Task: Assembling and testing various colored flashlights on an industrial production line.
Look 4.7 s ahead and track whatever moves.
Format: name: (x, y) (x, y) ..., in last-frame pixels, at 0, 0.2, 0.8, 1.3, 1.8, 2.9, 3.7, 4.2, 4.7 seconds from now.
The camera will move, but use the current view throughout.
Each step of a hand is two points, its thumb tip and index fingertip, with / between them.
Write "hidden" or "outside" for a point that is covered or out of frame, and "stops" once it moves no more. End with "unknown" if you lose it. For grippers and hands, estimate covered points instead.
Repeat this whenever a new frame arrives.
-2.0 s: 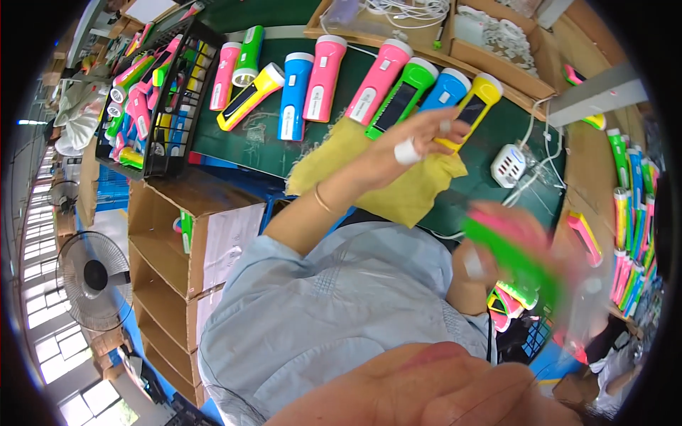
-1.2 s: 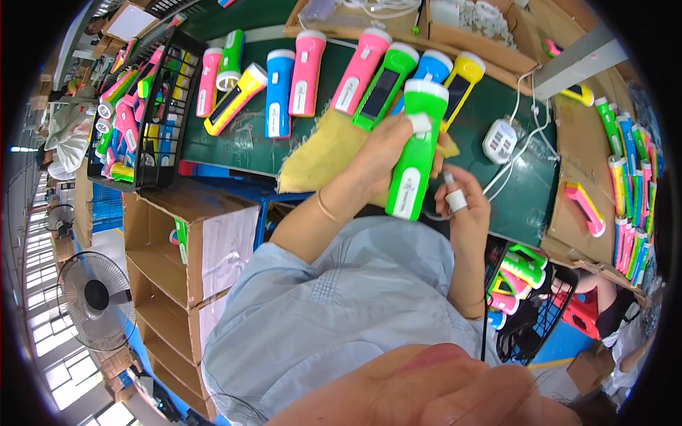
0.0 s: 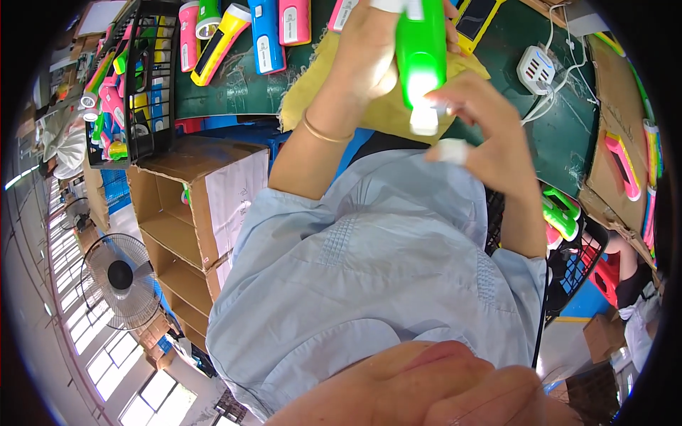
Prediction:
green and pink flashlight: (421, 45) (413, 48) (422, 54) (431, 68) (441, 64) (450, 51) (434, 51) (500, 56) (616, 73)
white USB charging cable: (530, 115) (499, 119) (521, 131) (474, 152) (472, 151) (543, 146) (526, 130) (472, 153) (539, 151)
left hand: outside outside (425, 23)/(440, 26) (449, 49)/(446, 43) (467, 88)/(441, 32) (463, 72)/(418, 14) outside outside outside
right hand: (436, 136)/(433, 111) (422, 174)/(407, 160) (466, 105)/(459, 95) (495, 103)/(486, 106) (475, 81)/(465, 78) (479, 83)/(478, 88) (440, 87)/(476, 53) (515, 84)/(481, 69) (620, 123)/(618, 123)

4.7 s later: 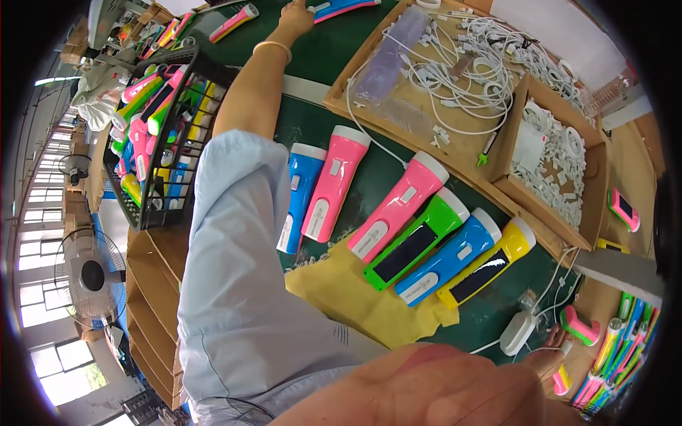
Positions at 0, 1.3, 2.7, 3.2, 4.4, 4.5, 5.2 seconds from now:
blue and pink flashlight: (343, 7) (411, 320) (413, 307) (393, 327) (411, 332) (412, 327) (402, 315)
white USB charging cable: (485, 347) (475, 327) (422, 346) (459, 339) (423, 347) (423, 347) (428, 350)
left hand: (311, 9)/outside (428, 328)/(437, 304) (439, 285)/(451, 286) (389, 264)/(429, 286) (416, 349)/(434, 299) (419, 347)/(434, 301) (431, 320)/(434, 279)
right hand: (572, 342)/(574, 334) (406, 346)/(412, 328) (430, 335)/(431, 333) (375, 380)/(368, 380) (430, 371)/(426, 367) (422, 361)/(423, 357) (453, 370)/(462, 355)

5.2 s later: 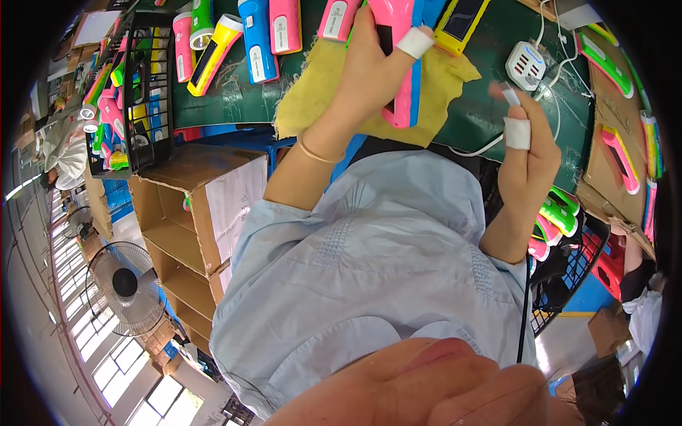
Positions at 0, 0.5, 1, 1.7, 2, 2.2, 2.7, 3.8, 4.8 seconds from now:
blue and pink flashlight: (404, 59) (438, 69) (418, 66) (442, 68) (446, 80) (445, 101) (407, 136) (424, 74) (607, 104)
white USB charging cable: (474, 152) (463, 152) (509, 126) (514, 126) (519, 120) (463, 154) (490, 143) (522, 136) (498, 144)
left hand: (428, 28)/(411, 15) outside/(442, 15) outside/(433, 4) (435, 16)/(451, 18) (445, 47)/(442, 33) (448, 158)/(440, 129) (423, 171)/(402, 142) (346, 1)/(439, 20) (440, 35)/(416, 2)
right hand: (506, 106)/(500, 74) (434, 93)/(424, 72) (440, 87)/(412, 94) (443, 86)/(452, 57) (429, 85)/(456, 50) (452, 91)/(461, 56) (387, 119)/(409, 99) (442, 103)/(442, 81) (603, 109)/(589, 96)

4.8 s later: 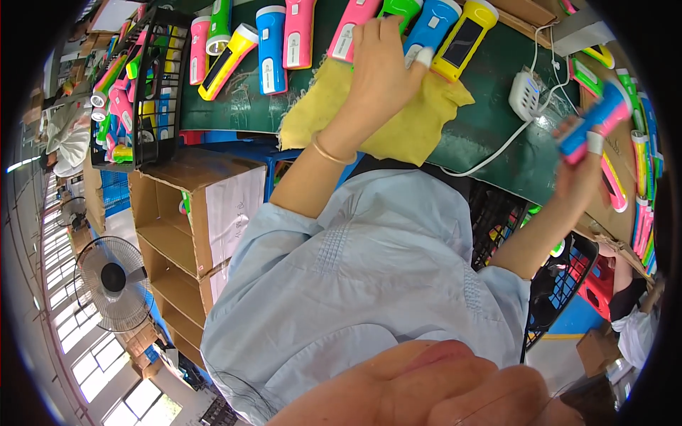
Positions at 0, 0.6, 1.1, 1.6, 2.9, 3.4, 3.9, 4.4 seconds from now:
blue and pink flashlight: (594, 122) (617, 128) stops
yellow and pink flashlight: (465, 40) (489, 57) (419, 110) (429, 99) (411, 87) (390, 96) (428, 119) (421, 109)
white USB charging cable: (485, 163) (485, 163) (491, 155) (452, 172) (510, 131) (506, 150) (459, 172) (454, 171)
left hand: (436, 62)/(417, 30) (472, 70)/(468, 60) (432, 100)/(436, 81) (440, 62)/(461, 75) (417, 39)/(437, 43) (404, 103)/(420, 85) (431, 150)/(423, 89) (444, 131)/(427, 74)
right hand: (588, 128)/(576, 117) (512, 101)/(492, 85) (412, 152)/(417, 127) (469, 138)/(460, 131) (418, 155)/(420, 123) (409, 157)/(429, 124) (467, 139)/(462, 138) (453, 118)/(456, 123)

